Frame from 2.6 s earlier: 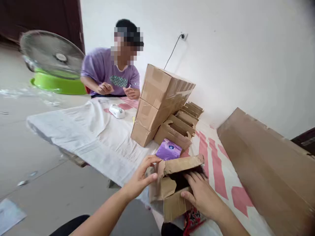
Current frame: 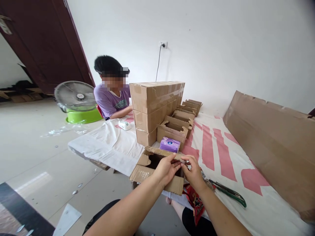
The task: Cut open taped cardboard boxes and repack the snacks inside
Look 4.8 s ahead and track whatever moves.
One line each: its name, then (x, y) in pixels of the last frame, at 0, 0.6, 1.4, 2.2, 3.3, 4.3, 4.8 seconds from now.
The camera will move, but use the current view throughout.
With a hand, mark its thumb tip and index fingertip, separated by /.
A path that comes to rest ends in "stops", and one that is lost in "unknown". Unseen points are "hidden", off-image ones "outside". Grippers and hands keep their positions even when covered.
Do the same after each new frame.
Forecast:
small open cardboard box with notched flaps: (157, 170) (158, 172) (158, 175) (157, 168) (164, 169) stops
left hand: (176, 154)/(177, 157) (179, 162)/(177, 159) (177, 165)/(177, 162) (185, 175)/(186, 170) (183, 210)/(189, 207) (176, 210)/(183, 203) (174, 211)/(181, 205)
right hand: (183, 164)/(182, 159) (184, 161)/(184, 165) (187, 165)/(187, 170) (242, 199)/(241, 202) (246, 229)/(242, 232) unknown

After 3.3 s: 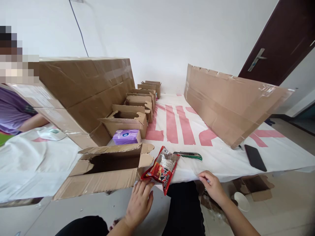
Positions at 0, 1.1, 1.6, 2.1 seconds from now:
left hand: (149, 191)/(155, 186) (146, 194)/(151, 184) (142, 197)/(148, 188) (103, 195)/(93, 194)

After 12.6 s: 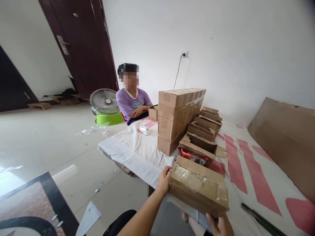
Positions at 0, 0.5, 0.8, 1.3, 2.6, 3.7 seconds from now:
small taped cardboard box: (198, 186) (194, 179) stops
left hand: (172, 167)/(173, 172) (174, 169)/(174, 171) (173, 169)/(172, 167) (174, 174)/(172, 172) (171, 179)/(173, 181) (172, 179)/(173, 181)
right hand: (207, 214)/(209, 208) (211, 208)/(210, 196) (211, 209)/(212, 194) (213, 216)/(216, 199) outside outside

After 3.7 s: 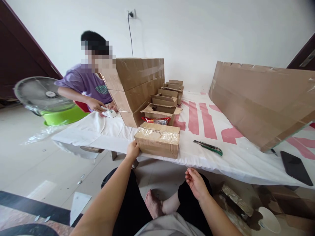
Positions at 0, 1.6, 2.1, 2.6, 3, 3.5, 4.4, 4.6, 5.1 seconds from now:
green and black utility knife: (209, 147) (209, 147) (209, 147) (209, 147) (209, 147) (206, 147) (151, 123) (162, 125) (177, 128)
right hand: (189, 170)/(189, 171) (234, 204)/(237, 201) (240, 210)/(241, 213) (242, 174)/(240, 173) (209, 157)/(210, 155) (208, 147)/(209, 144) (159, 120)/(155, 120) (171, 120)/(165, 124) (186, 125)/(180, 126)

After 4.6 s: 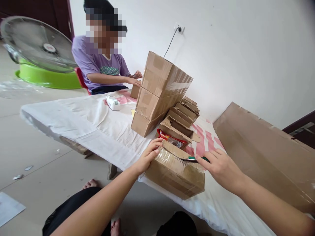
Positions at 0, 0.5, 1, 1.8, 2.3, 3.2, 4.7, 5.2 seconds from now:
green and black utility knife: (196, 159) (209, 169) (215, 175) (214, 197) (220, 206) stops
right hand: (209, 159)/(197, 158) (221, 170)/(211, 167) (228, 177)/(218, 172) (216, 198)/(212, 188) (197, 167)/(193, 158) (204, 167)/(204, 170) unknown

